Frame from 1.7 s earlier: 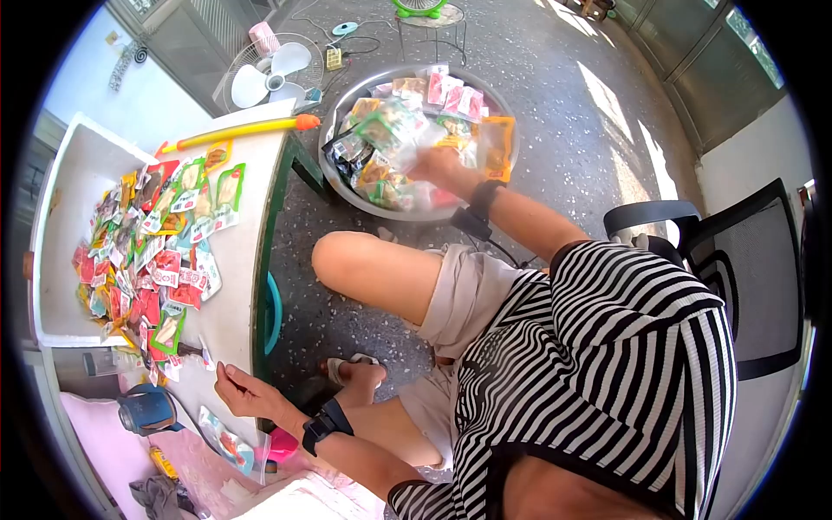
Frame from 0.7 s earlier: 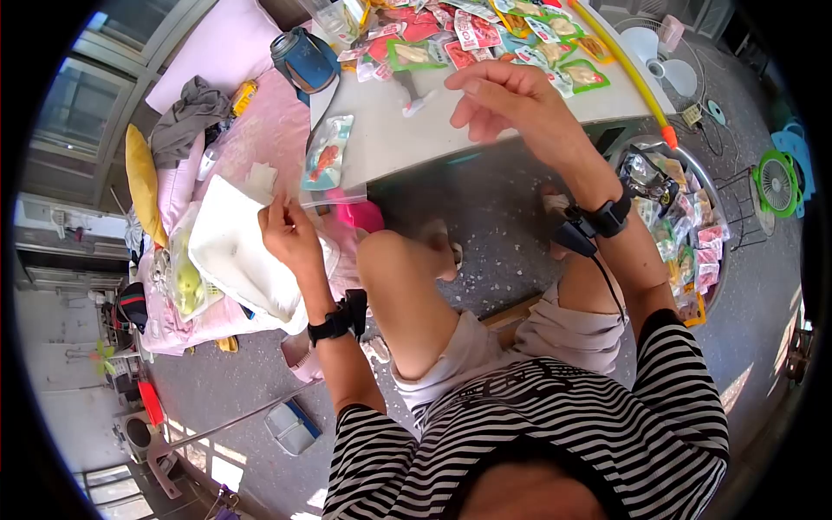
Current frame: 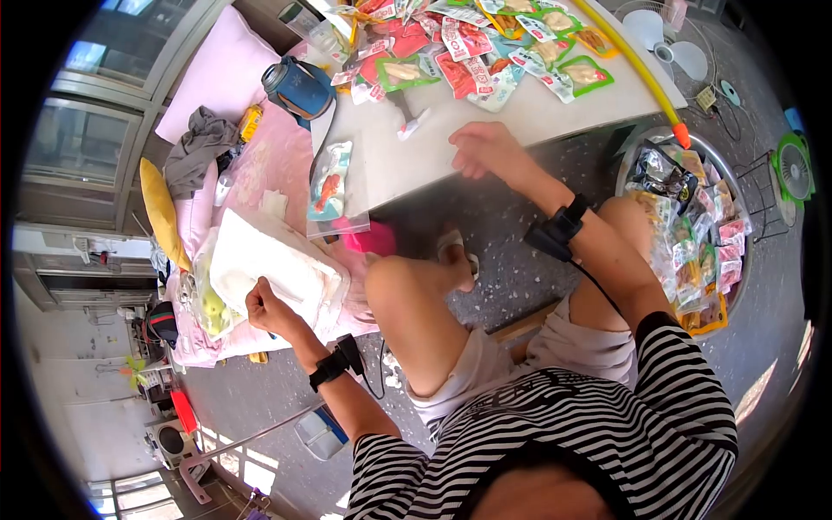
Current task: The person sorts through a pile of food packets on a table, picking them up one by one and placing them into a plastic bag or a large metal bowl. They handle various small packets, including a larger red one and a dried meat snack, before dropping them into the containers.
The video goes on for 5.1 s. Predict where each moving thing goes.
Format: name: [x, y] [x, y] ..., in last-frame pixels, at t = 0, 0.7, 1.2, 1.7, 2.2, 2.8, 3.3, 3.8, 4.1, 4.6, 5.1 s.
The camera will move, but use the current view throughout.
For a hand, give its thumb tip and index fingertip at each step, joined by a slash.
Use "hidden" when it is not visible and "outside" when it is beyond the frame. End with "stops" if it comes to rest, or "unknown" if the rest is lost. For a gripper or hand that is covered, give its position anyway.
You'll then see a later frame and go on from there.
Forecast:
clear zip bag: [266, 266] [406, 152] [403, 157] [411, 143] [402, 133] [385, 133] [368, 122] [348, 137] [288, 147] [250, 178] [312, 134]
light blue snack packet: [498, 81] [498, 81] [498, 81] [498, 81] [498, 81] [498, 81] [498, 81] [505, 73] [499, 72] [404, 98] [354, 153]
left hand: [263, 279]/[270, 286] [436, 148]/[436, 157] [444, 159]/[436, 163] [450, 161]/[448, 167] [437, 164]/[430, 152] [425, 167]/[422, 159] [384, 159]/[382, 154] [349, 169]/[346, 168] [301, 195]/[298, 190] [279, 207]/[276, 205] [331, 173]/[326, 174]
right hand: [458, 139]/[453, 146] [448, 147]/[451, 154] [443, 145]/[450, 155] [441, 145]/[462, 148] [446, 132]/[460, 133] [438, 130]/[448, 138] [453, 115]/[463, 110] [494, 103]/[500, 100] [504, 81]/[503, 90] [421, 119]/[425, 115] [391, 165]/[392, 153]

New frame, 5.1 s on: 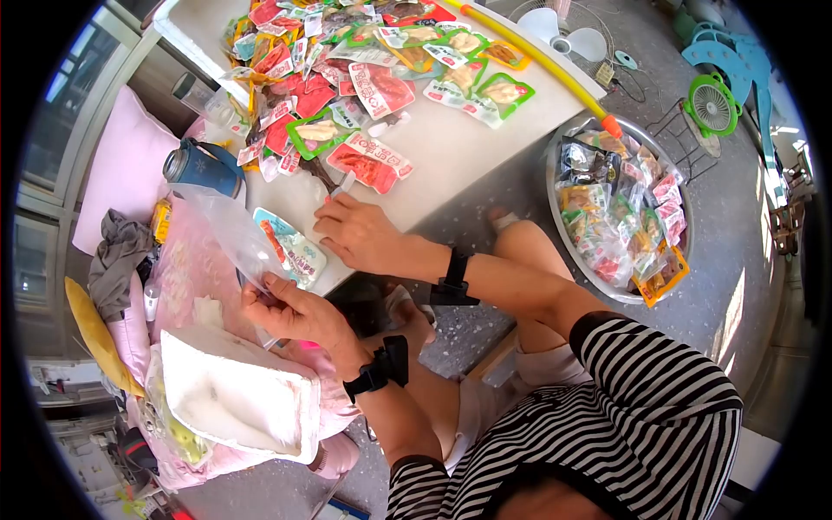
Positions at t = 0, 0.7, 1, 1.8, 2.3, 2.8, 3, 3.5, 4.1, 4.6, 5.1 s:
clear zip bag: [234, 234] [304, 214] [306, 198] [315, 206] [330, 209] [327, 212] [324, 215] [326, 217] stops
small red snack packet: [369, 162] [418, 202] [420, 198] [401, 206] [391, 210] [336, 201] [332, 206] [332, 209] [339, 210] [339, 212] [332, 214]
large red snack packet: [381, 90] [381, 90] [381, 90] [381, 90] [381, 90] [381, 90] [381, 90] [393, 93] [445, 122] [437, 111] [441, 212]
left hand: [267, 278]/[261, 279] [341, 238]/[329, 226] [346, 241]/[340, 220] [364, 226]/[364, 206] [371, 247]/[365, 226] [379, 250]/[378, 219] [369, 257]/[364, 230] [368, 255]/[363, 238] [373, 249]/[366, 237] stops
right hand: [329, 248]/[327, 234] [428, 174]/[437, 190] [428, 179]/[435, 192] [412, 191]/[409, 197] [413, 210]/[422, 218] [381, 194]/[373, 199] [403, 156]/[396, 154] [416, 101]/[414, 101] [465, 148]/[477, 109] [458, 128]/[463, 116] [454, 185]/[449, 193]

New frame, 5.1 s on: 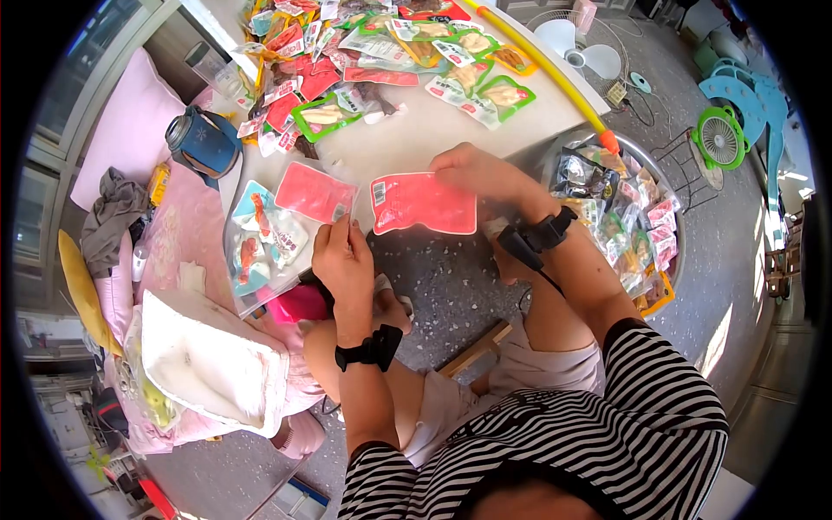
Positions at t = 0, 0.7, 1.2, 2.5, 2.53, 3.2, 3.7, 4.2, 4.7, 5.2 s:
small red snack packet: [316, 192] [297, 189] [306, 182] [311, 183] [311, 182] [303, 180] [294, 182] hidden hidden hidden
large red snack packet: [424, 204] [321, 201] [303, 207] [310, 207] [310, 206] [302, 208] [296, 217] [301, 217] [304, 216] [318, 215]
red snack packet: [381, 77] [381, 77] [381, 77] [428, 161] [431, 166] [374, 186] [341, 197] [320, 189] [319, 189] [331, 192]
right hand: [439, 178]/[434, 187] [353, 205]/[349, 210] [345, 218]/[351, 228] [452, 151]/[454, 136] [454, 152]/[453, 140] [404, 190]/[386, 192] [368, 205]/[368, 210] [355, 202]/[359, 210] [364, 172]/[374, 172] [377, 187]/[383, 220]

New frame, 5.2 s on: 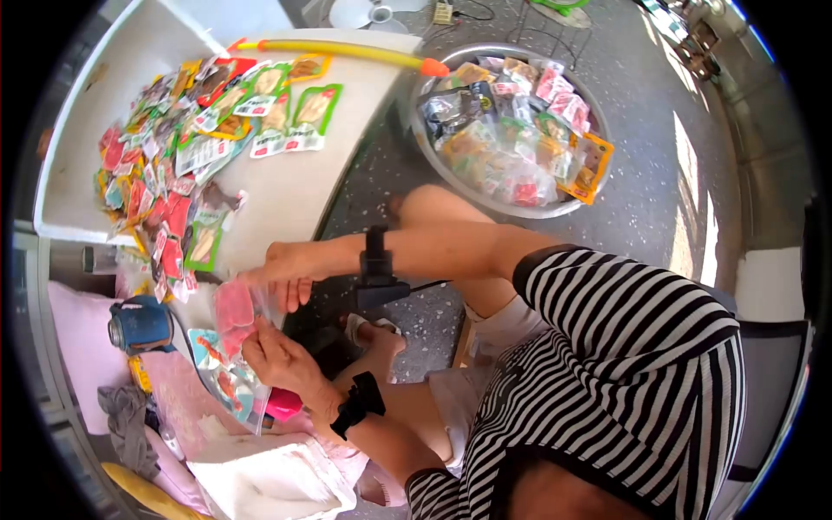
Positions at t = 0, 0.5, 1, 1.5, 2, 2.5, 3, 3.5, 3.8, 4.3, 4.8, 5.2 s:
clear zip bag: [243, 312] [255, 258] [550, 86] [556, 113] stops
large red snack packet: [237, 331] [299, 285] hidden hidden hidden hidden hidden hidden hidden hidden hidden hidden
red snack packet: [234, 305] [266, 272] [548, 87] [556, 113] stops
clear zip bag: hidden hidden hidden hidden hidden hidden hidden [214, 452] [245, 474] [264, 492] [274, 481] [274, 499]
left hand: [267, 327]/[259, 316] [264, 346]/[231, 351] [266, 338]/[239, 334] [264, 334]/[242, 329] [257, 342]/[240, 339] [275, 481]/[266, 480] [292, 481]/[291, 485] [232, 449]/[238, 459] [271, 478]/[259, 480] [277, 500]/[283, 512] [296, 480]/[297, 482] [292, 502]/[293, 501]
right hand: [251, 284]/[280, 300] [241, 222]/[253, 246] [588, 93]/[582, 94] [514, 138]/[506, 140] [196, 312]/[202, 316] [259, 266]/[264, 271] [262, 266]/[267, 271] stops

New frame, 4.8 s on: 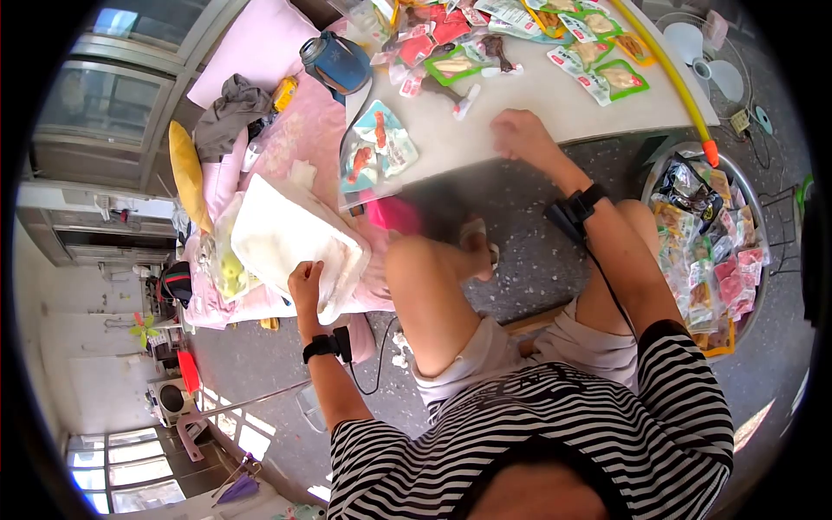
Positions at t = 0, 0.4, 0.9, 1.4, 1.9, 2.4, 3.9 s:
clear zip bag: [303, 250] [287, 259] [354, 195] [426, 124] [428, 123] [376, 124] [422, 116]
dried meat snack in clear wrapper: [438, 90] [438, 90] [438, 90] [438, 90] [438, 90] [438, 89] [510, 118]
left hand: [318, 266]/[316, 268] [295, 274]/[296, 276] [390, 196]/[387, 209] [472, 134]/[466, 141] [437, 133]/[428, 138] [394, 143]/[392, 137] [456, 139]/[456, 121]
right hand: [498, 129]/[493, 132] [496, 128]/[492, 133] [494, 132]/[490, 134] [466, 120]/[467, 132] [482, 125]/[485, 130] [467, 97]/[470, 98] [547, 96]/[544, 99]

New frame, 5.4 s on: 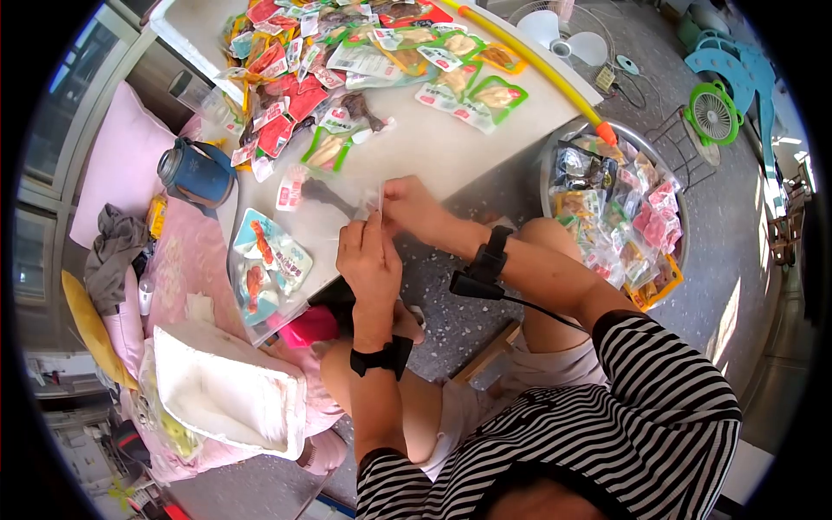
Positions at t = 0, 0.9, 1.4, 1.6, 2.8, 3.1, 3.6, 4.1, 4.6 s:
clear zip bag: [322, 212] [314, 217] [315, 217] [315, 217] [305, 234] [300, 226] [302, 221] [296, 226] [296, 224]
dried meat snack in clear wrapper: [322, 195] [312, 205] [315, 204] [315, 204] [310, 207] [305, 204] [307, 200] [305, 204] [303, 206]
dried meat snack in clear wrapper: [360, 109] [368, 111] [428, 114] [419, 118] [304, 229] [298, 230] [298, 223] [290, 231] [290, 232]
left hand: [375, 230]/[376, 212] [361, 232]/[356, 221] [362, 233]/[358, 224] [361, 230]/[357, 221] [358, 235]/[356, 224] [349, 236]/[349, 227] [345, 233]/[344, 225] [352, 242]/[342, 235] [348, 243]/[341, 235]
right hand: [370, 204]/[365, 211] [387, 163]/[381, 140] [460, 124]/[455, 120] [476, 116]/[467, 119] [366, 226]/[369, 239] [358, 233]/[360, 247] [349, 235]/[359, 233] [328, 159]/[332, 159] [305, 152]/[297, 136]

